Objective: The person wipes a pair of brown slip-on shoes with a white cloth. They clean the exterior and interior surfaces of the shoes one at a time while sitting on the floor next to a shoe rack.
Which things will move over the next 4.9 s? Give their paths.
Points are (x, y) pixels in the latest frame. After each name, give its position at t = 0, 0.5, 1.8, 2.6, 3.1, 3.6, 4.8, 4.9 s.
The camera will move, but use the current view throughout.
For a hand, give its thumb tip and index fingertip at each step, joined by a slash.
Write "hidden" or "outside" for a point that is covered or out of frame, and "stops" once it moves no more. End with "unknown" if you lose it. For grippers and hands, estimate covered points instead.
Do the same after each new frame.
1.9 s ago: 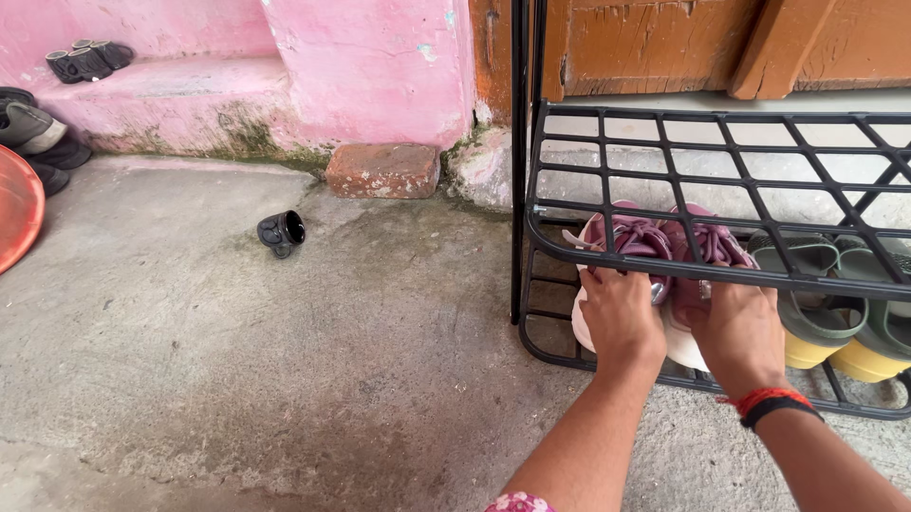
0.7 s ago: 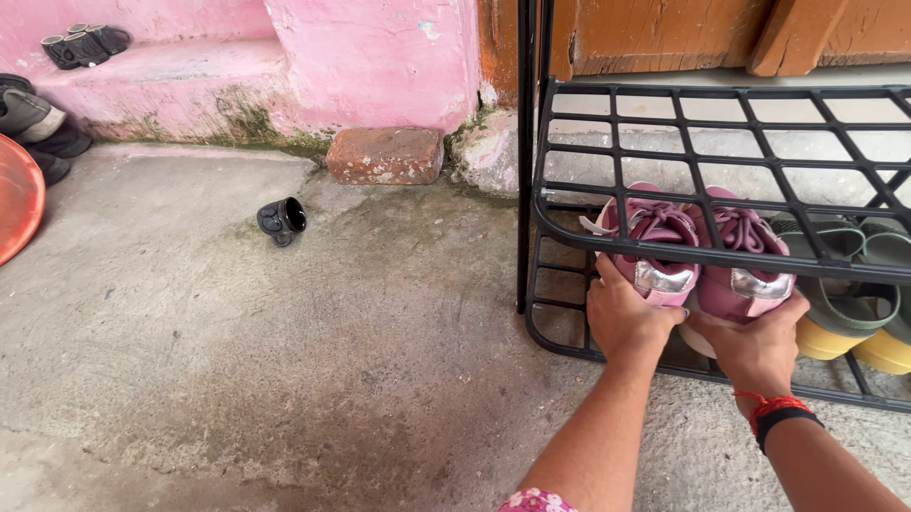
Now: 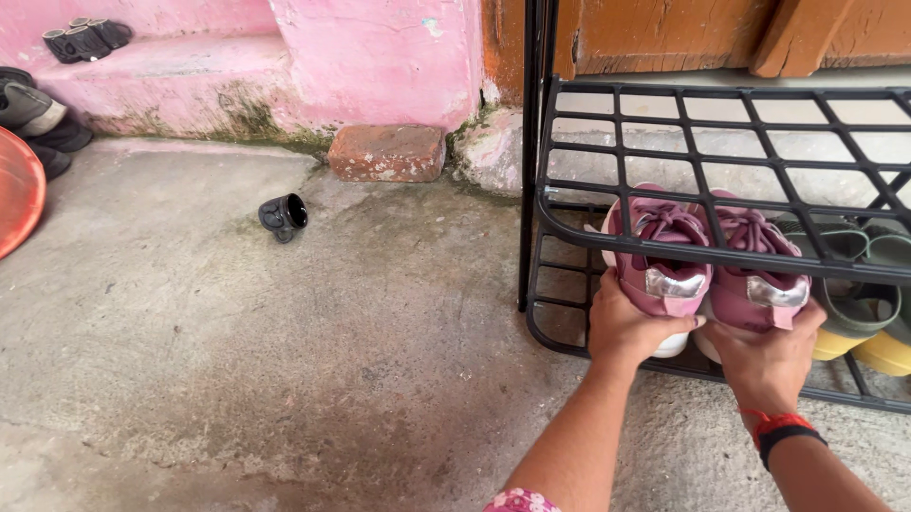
pink sneaker with white sole: (659, 263) (664, 262) (655, 264) (650, 243) (661, 276) stops
pink sneaker with white sole: (749, 267) (756, 266) (744, 267) (741, 239) (760, 284) stops
left hand: (703, 321)/(624, 269) (702, 335)/(621, 288) (693, 325)/(637, 280) (690, 289)/(692, 232) (715, 307)/(706, 250) (784, 376)/(783, 301) outside outside
right hand: (703, 320)/(796, 293) (706, 327)/(812, 301) (703, 340)/(798, 303) (724, 307)/(747, 256) (743, 326)/(761, 262) (802, 403)/(815, 318) outside outside

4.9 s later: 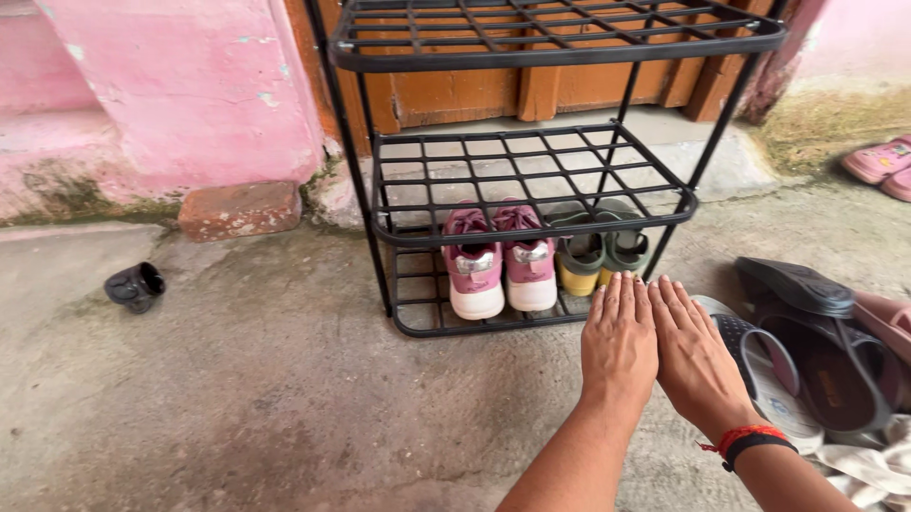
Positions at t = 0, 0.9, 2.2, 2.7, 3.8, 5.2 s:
dark brown slip-on sandal: (794, 287) (794, 287) (799, 269) (781, 274) (723, 299) (674, 351)
left hand: (645, 318)/(635, 277) (726, 317)/(714, 273) (795, 312)/(794, 273) (777, 303)/(771, 268) (741, 332)/(738, 329) (691, 431)/(681, 369)
right hand: (656, 336)/(650, 284) (745, 335)/(738, 281) (800, 306)/(800, 268) (788, 302)/(789, 265) (758, 336)/(755, 308) (676, 434)/(697, 373)

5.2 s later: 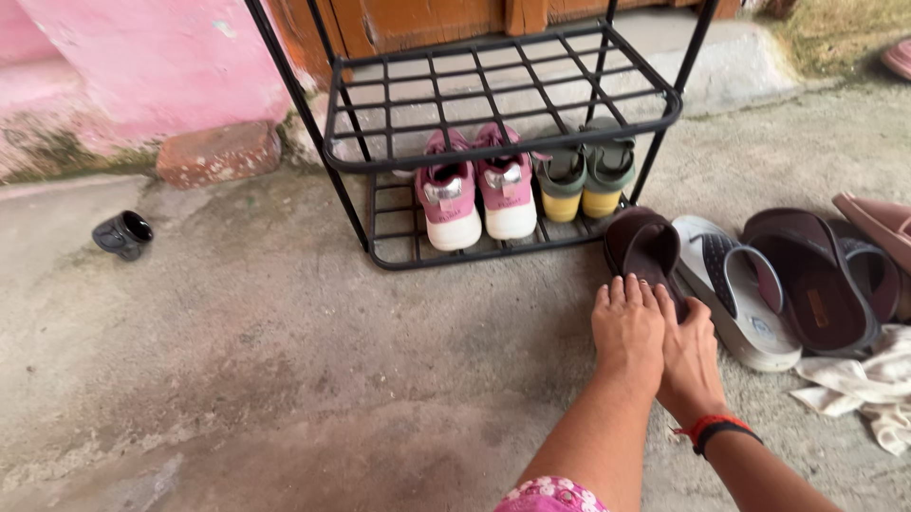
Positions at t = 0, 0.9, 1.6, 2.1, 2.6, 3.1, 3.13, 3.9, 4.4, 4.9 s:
dark brown slip-on sandal: (648, 267) (646, 276) (646, 276) (646, 276) (646, 276) (646, 276) (646, 276) (646, 276) (629, 256) (633, 260)
white cloth: (861, 387) (861, 387) (861, 387) outside outside (889, 294) (887, 287) (730, 225) (684, 230) (660, 250)
left hand: (647, 341)/(642, 281) (692, 307)/(683, 273) (795, 321)/(791, 283) (845, 331)/(849, 300) (854, 353)/(858, 322) (848, 323)/(848, 299) (846, 314)/(845, 296) (734, 260)/(725, 252) (687, 286)/(668, 261) (658, 311)/(643, 272)
right hand: (632, 345)/(656, 284) (699, 329)/(705, 280) (807, 349)/(808, 292) (857, 340)/(887, 307) (854, 368)/(887, 338) (901, 297)/outside (896, 290)/(907, 289) (749, 227)/(755, 223) (685, 248)/(695, 228) (652, 288)/(649, 271)

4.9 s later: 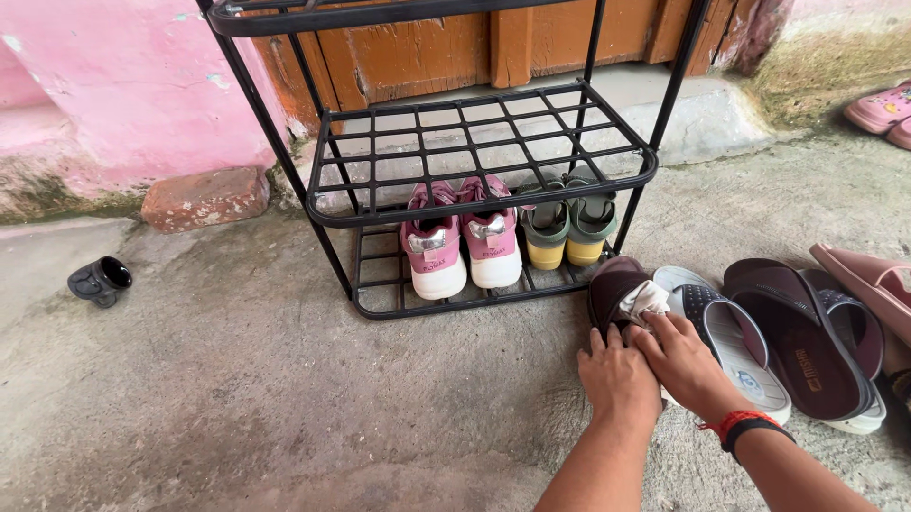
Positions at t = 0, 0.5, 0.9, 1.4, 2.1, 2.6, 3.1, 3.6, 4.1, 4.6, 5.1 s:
dark brown slip-on sandal: (619, 310) (619, 312) (629, 352) (629, 370) (624, 360) (621, 352) (635, 342) (637, 261) (706, 187) (675, 218) (665, 225)
white cloth: (645, 303) (637, 313) (635, 360) (614, 319) (630, 321) (643, 330) (647, 336) (685, 221) outside (745, 97) (692, 146)
left hand: (644, 369)/(628, 327) (644, 389)/(619, 334) (617, 398)/(613, 386) (627, 424)/(598, 337) (621, 427)/(608, 379) (630, 383)/(619, 372) (600, 326)/(614, 354) (626, 228)/(650, 243) (683, 102)/(735, 113) (627, 117)/(721, 131) (606, 139)/(688, 164)
right hand: (638, 344)/(634, 325) (634, 342)/(643, 321) (623, 372)/(650, 368) (623, 362)/(620, 323) (639, 360)/(641, 317) (639, 354)/(659, 323) (637, 355)/(672, 330) (665, 259)/(687, 222) (766, 117)/(792, 60) (720, 166)/(743, 114) (703, 204)/(694, 160)

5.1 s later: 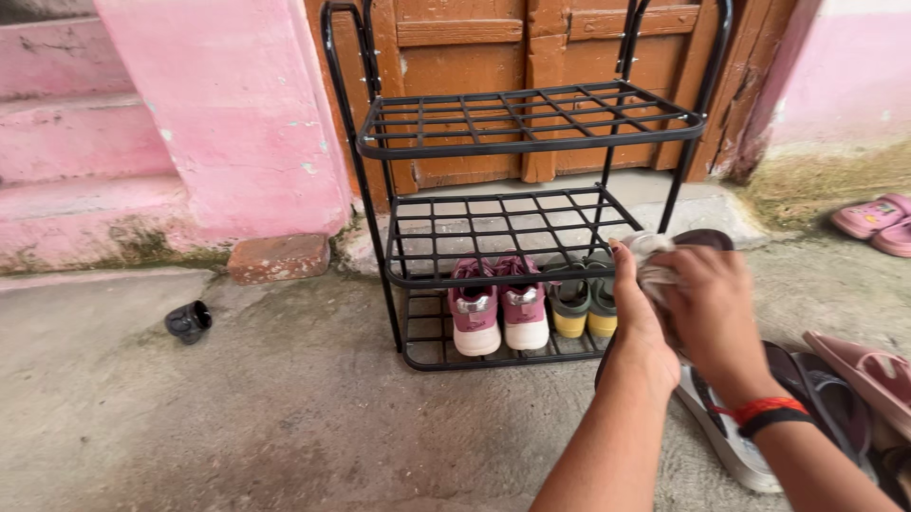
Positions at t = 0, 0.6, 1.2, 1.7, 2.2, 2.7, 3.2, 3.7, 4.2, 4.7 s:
dark brown slip-on sandal: (662, 306) (656, 303) (673, 321) (660, 318) (663, 343) (646, 336) (658, 331) (662, 316) (651, 330) (633, 368)
white cloth: (651, 263) (650, 265) (650, 275) (713, 258) (656, 312) (669, 339) (693, 360) (715, 358) (690, 370) (668, 382)
left hand: (612, 250)/(666, 266) (603, 262)/(674, 272) (631, 268)/(685, 271) (630, 282)/(669, 314) (699, 349)/(681, 336) (666, 329)/(657, 323) (678, 347)/(682, 329) (685, 347)/(693, 312) (683, 346)/(684, 329) (662, 351)/(658, 339)
right hand: (672, 291)/(665, 266) (662, 291)/(664, 269) (670, 302)/(662, 283) (729, 250)/(725, 238) (658, 302)/(647, 297) (661, 299)/(654, 290) (686, 303)/(686, 300) (698, 281)/(699, 288) (678, 292)/(680, 292) (646, 317)/(650, 315)

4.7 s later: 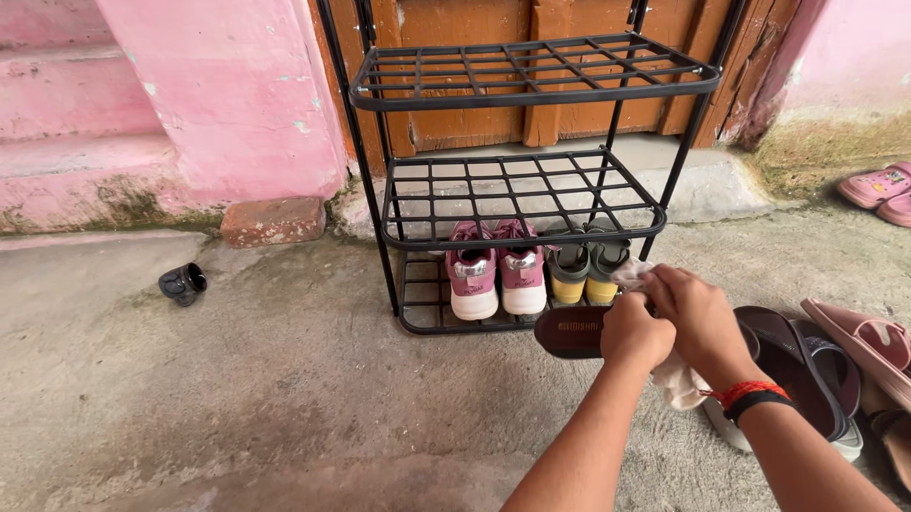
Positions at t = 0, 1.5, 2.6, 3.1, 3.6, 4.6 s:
dark brown slip-on sandal: (633, 334) (652, 330) (656, 328) (642, 315) (667, 306) (639, 282)
white cloth: (669, 348) (686, 364) (686, 360) (672, 346) (682, 348) (662, 255)
left hand: (664, 317)/(660, 306) (664, 339)/(677, 321) (671, 333)/(684, 310) (659, 325)/(679, 309) (688, 300)/(674, 298) (631, 284)/(633, 262)
right hand: (650, 282)/(654, 280) (677, 285)/(677, 291) (687, 280)/(686, 286) (688, 279)/(685, 288) (683, 278)/(709, 289) (655, 286)/(661, 258)

